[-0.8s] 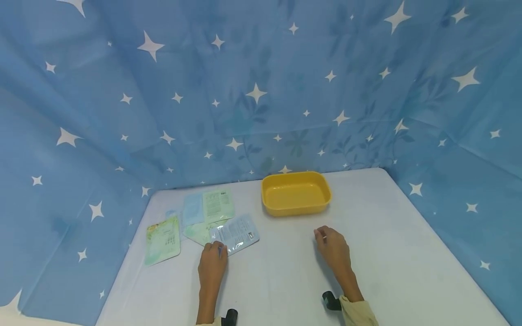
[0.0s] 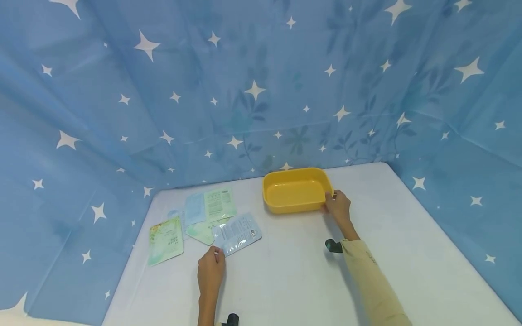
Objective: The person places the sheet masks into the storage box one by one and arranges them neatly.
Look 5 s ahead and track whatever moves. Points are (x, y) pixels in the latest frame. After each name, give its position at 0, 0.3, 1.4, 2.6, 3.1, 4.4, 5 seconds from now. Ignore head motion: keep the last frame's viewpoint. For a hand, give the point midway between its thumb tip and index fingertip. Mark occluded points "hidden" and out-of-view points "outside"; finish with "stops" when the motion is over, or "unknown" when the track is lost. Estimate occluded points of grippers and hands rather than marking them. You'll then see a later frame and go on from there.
yellow plastic storage box: (298, 190) (298, 190) (305, 210) (303, 224) stops
left hand: (224, 254) (223, 254) (227, 254) (226, 254) (226, 252) (232, 241) (230, 236)
right hand: (335, 193) (336, 193) (348, 215) (348, 220) (338, 219) unknown

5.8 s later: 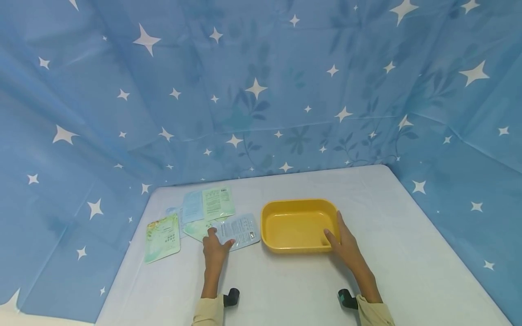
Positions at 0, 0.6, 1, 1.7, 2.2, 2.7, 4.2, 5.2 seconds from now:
light blue sheet mask packet: (237, 232) (239, 230) (236, 230) (232, 231) (229, 225) (246, 219) (278, 222) (289, 227)
left hand: (228, 235) (226, 238) (222, 238) (223, 236) (222, 230) (237, 224) (271, 220) (278, 228)

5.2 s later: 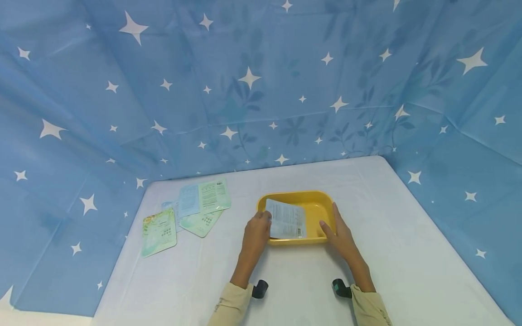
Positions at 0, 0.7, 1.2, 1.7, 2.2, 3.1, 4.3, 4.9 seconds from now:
left hand: (274, 221) (275, 224) (275, 226) (276, 226) (280, 226) (265, 231) (185, 237) (167, 244)

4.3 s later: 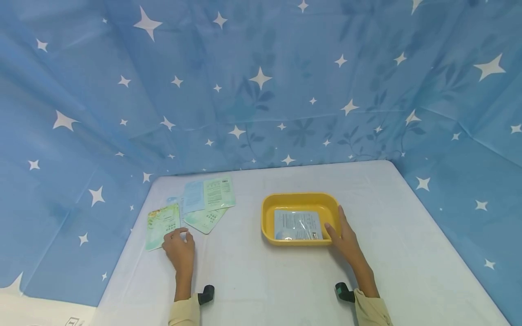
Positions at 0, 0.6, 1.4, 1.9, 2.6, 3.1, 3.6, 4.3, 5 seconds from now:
left hand: (190, 233) (172, 239) (164, 240) (165, 241) (166, 241) (165, 241) (161, 242) (159, 240) (157, 239)

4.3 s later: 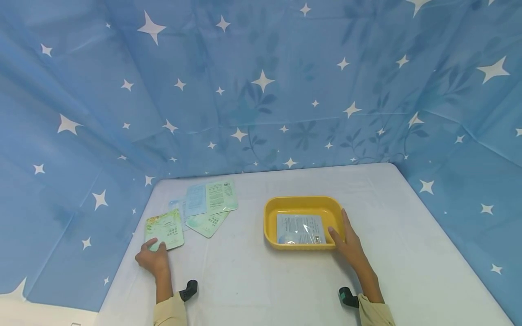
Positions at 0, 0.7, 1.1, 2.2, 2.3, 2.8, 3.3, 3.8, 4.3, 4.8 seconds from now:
green floral sheet mask packet: (164, 232) (164, 230) (162, 230) (168, 221) (174, 219) (204, 213) (242, 211) (270, 215) (283, 217) (290, 224)
left hand: (161, 243) (159, 243) (157, 242) (159, 232) (162, 229) (191, 217) (225, 209) (255, 206) (271, 206) (281, 210)

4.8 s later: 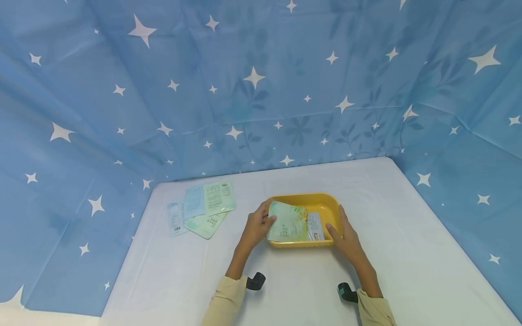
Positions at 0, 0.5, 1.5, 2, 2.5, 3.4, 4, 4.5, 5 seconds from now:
green floral sheet mask packet: (288, 222) (292, 223) (297, 226) stops
left hand: (279, 208) (279, 211) (280, 227) (284, 224) (289, 225) (279, 220) (241, 213) (216, 215) (214, 216)

